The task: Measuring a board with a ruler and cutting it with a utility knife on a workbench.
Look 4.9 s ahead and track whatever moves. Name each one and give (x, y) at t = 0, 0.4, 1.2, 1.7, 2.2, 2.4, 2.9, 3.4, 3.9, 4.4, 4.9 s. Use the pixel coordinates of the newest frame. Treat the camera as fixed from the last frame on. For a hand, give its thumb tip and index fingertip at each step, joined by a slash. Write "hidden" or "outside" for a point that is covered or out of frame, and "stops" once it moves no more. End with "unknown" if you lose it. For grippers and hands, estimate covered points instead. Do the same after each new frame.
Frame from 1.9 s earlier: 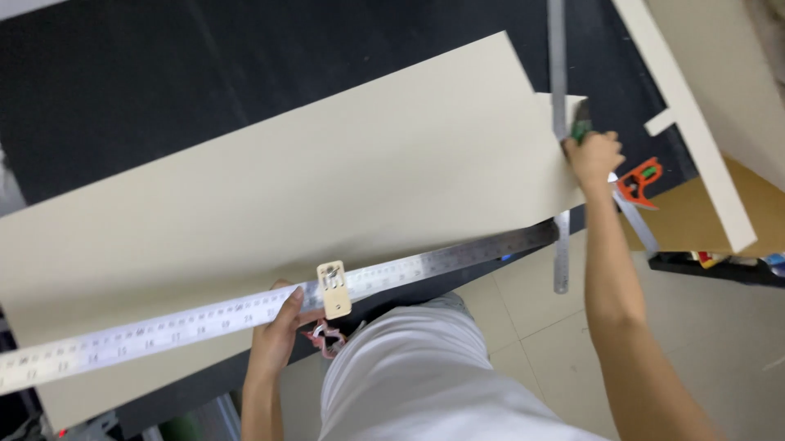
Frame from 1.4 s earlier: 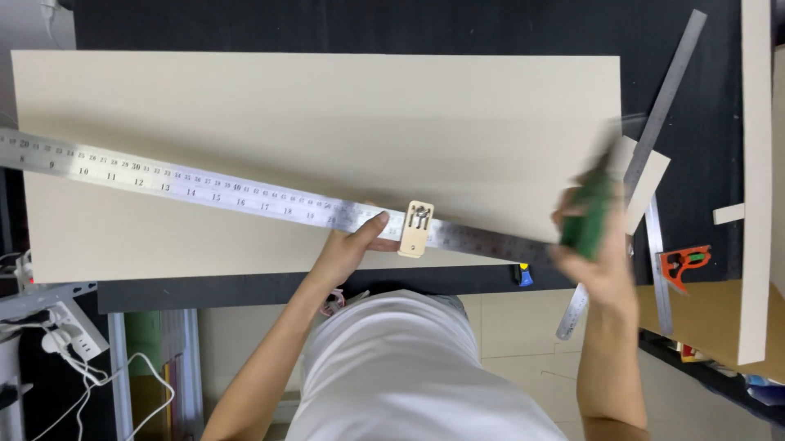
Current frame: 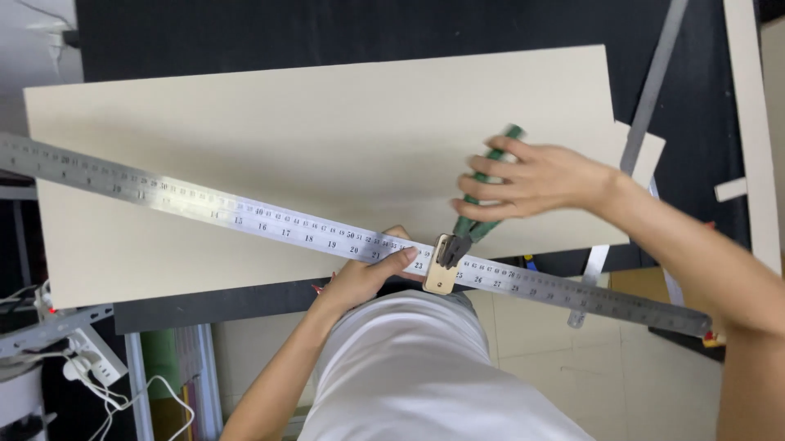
long steel ruler: (362, 245) (356, 242) (364, 244) (358, 253) (350, 270) (355, 274) (379, 283) (380, 286) (377, 278) (380, 278) (368, 281)
brass ruler stop: (442, 266) (429, 263) (446, 247) (446, 248) (470, 261) (479, 268) (509, 277) (512, 281) (504, 273) (507, 271) (498, 278)
green-handled pliers: (481, 200) (603, 143) (645, 190) stops
left hand: (418, 251)/(414, 256) (407, 243)/(402, 256) (417, 233)/(416, 242) (416, 240)/(414, 251) (414, 258)/(415, 262) (423, 263)/(425, 265) (456, 274)/(455, 278) (458, 281)/(454, 285) (451, 274)/(455, 275) (452, 273)/(459, 272) (445, 273)/(446, 277)
right hand: (489, 178)/(465, 205) (602, 157)/(598, 126) (436, 214)/(460, 223) (449, 235)/(458, 228) (471, 294)/(483, 217) (462, 320)/(491, 225) (493, 318)/(521, 237) (496, 321)/(528, 241) (497, 270)/(526, 246) (538, 249)/(506, 245) (493, 288)/(475, 302)

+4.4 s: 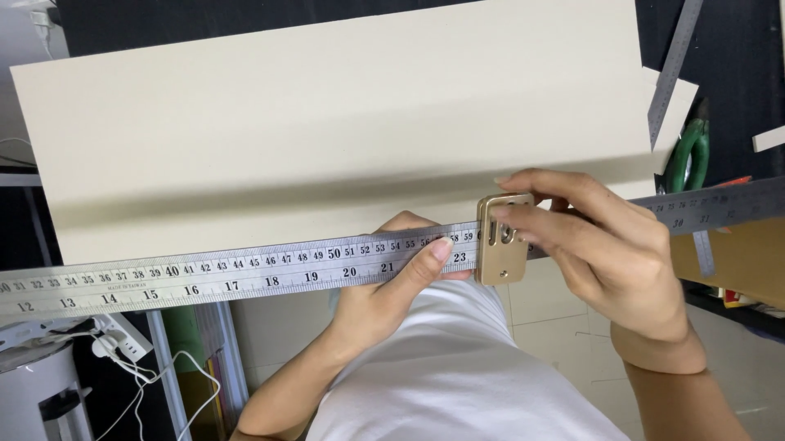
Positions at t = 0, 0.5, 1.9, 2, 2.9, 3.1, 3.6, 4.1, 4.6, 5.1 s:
long steel ruler: (362, 260) (348, 265) (365, 262) (364, 263) (361, 262) (358, 263) (356, 261) (357, 260) (352, 252) (346, 223)
brass ruler stop: (503, 240) (496, 244) (513, 242) (514, 242) (513, 241) (507, 243) (503, 242) (501, 239) (496, 234) (469, 218)
left hand: (441, 247)/(450, 244) (433, 248)/(436, 252) (453, 245)/(444, 261) (452, 245)/(449, 257) (452, 245)/(448, 252) (447, 245)/(444, 255) (440, 245)/(445, 248) (437, 240)/(443, 244) (471, 264)/(443, 232) (458, 232)/(417, 224)
right hand: (537, 212)/(500, 210) (491, 256)/(473, 272) (513, 290)/(523, 191) (515, 291)/(525, 192) (506, 291)/(522, 189) (499, 289)/(516, 191) (496, 286)/(511, 192) (497, 283)/(508, 188) (490, 278)/(500, 184) (465, 251)/(467, 176)

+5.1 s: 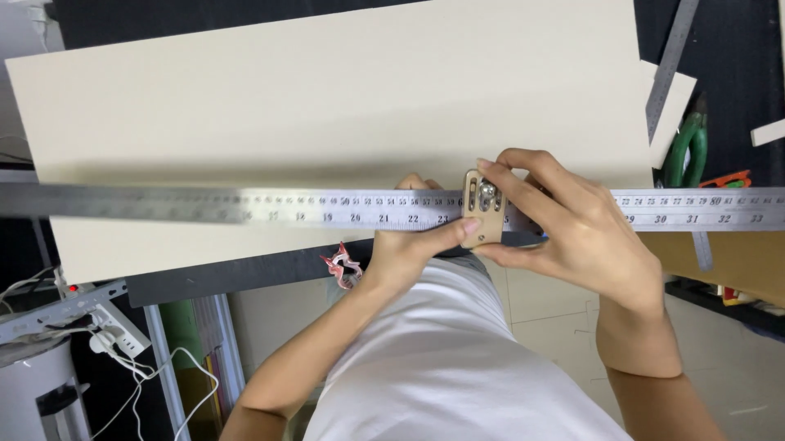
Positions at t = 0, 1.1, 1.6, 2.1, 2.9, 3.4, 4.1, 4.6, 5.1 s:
long steel ruler: (362, 209) (379, 178) (379, 179) (378, 182) (379, 182) (376, 185) (372, 242) (371, 260) (373, 255)
brass ruler stop: (483, 209) (455, 179) (455, 186) (454, 189) (454, 192) (453, 196) (521, 253) (530, 263) (533, 261)
left hand: (471, 224)/(431, 214) (440, 169)/(428, 173) (438, 171)/(427, 175) (437, 173)/(427, 177) (438, 174)/(428, 176) (440, 177)/(435, 183) (489, 243)/(491, 245) (490, 262)/(489, 262) (471, 243)/(488, 254)
right hand: (477, 243)/(483, 168) (454, 212)/(452, 153) (450, 169)/(464, 163) (452, 173)/(465, 164) (446, 162)/(465, 168) (459, 155)/(470, 178) (545, 209)/(580, 263) (542, 217)/(590, 277) (538, 212)/(589, 274)

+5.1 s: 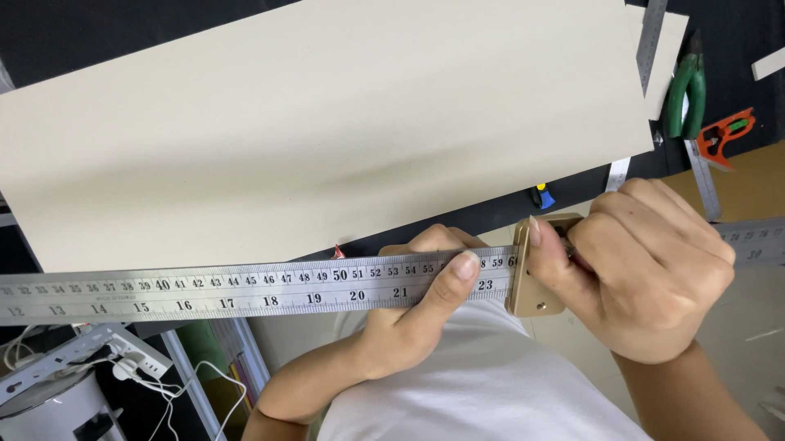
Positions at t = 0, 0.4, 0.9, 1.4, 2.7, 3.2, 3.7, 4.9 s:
long steel ruler: (365, 283) (363, 280) (384, 283) (365, 286) (357, 280) stops
brass ruler stop: (537, 267) (534, 265) (554, 269) (534, 271) (528, 267) stops
left hand: (468, 259)/(489, 261) (468, 260)/(483, 262) (494, 259)/(502, 269) (466, 261)/(475, 272) (462, 257)/(474, 265) (459, 256)/(473, 261) (463, 256)/(472, 264) (467, 256)/(474, 265)
right hand: (537, 214)/(600, 273) (525, 215)/(596, 269) (543, 257)/(614, 262) (534, 269)/(568, 239) (523, 310)/(547, 213) stops

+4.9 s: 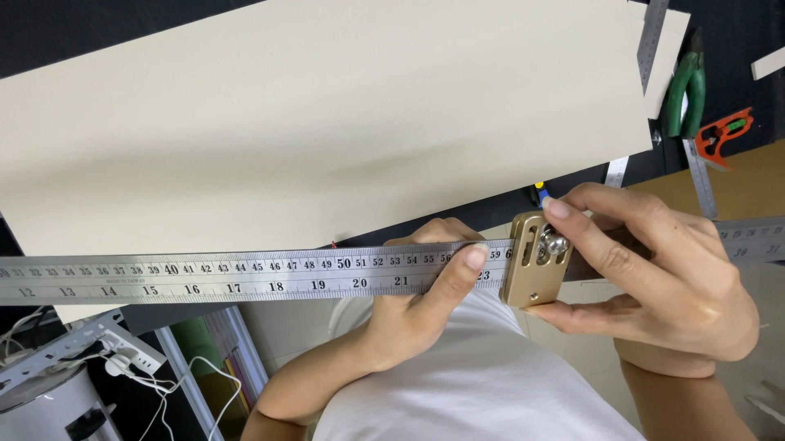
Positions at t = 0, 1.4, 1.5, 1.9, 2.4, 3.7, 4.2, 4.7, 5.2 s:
long steel ruler: (368, 272) (366, 253) stops
left hand: (479, 251)/(484, 260) (467, 234)/(472, 246) stops
right hand: (534, 303)/(559, 205) (529, 293)/(548, 189) (529, 298)/(551, 194) (531, 298)/(553, 195) (533, 297)/(547, 195) (530, 298)/(542, 197) stops

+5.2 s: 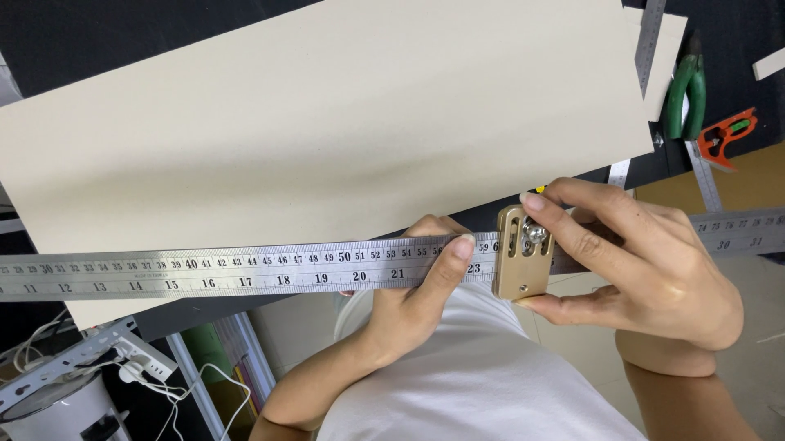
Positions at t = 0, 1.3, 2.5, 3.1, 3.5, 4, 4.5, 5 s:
long steel ruler: (368, 265) (362, 242) (369, 249) (367, 247) (363, 221) (363, 181) (365, 183) (372, 179)
brass ruler stop: (524, 252) (506, 233) (514, 238) (513, 236) (499, 211) (449, 176) (446, 180) (461, 176)
left hand: (466, 243)/(469, 253) (447, 231)/(448, 238) (478, 256)/(459, 240) (479, 256)/(459, 237) (479, 231)/(452, 213) (442, 181)/(422, 172) (445, 184)/(422, 170) (457, 182)/(434, 159)
right hand: (527, 299)/(533, 202) (502, 274)/(505, 185) (512, 279)/(517, 189) (512, 275)/(516, 187) (494, 246)/(499, 164) (457, 210)/(447, 149) (453, 210)/(442, 149) (472, 200)/(464, 182)

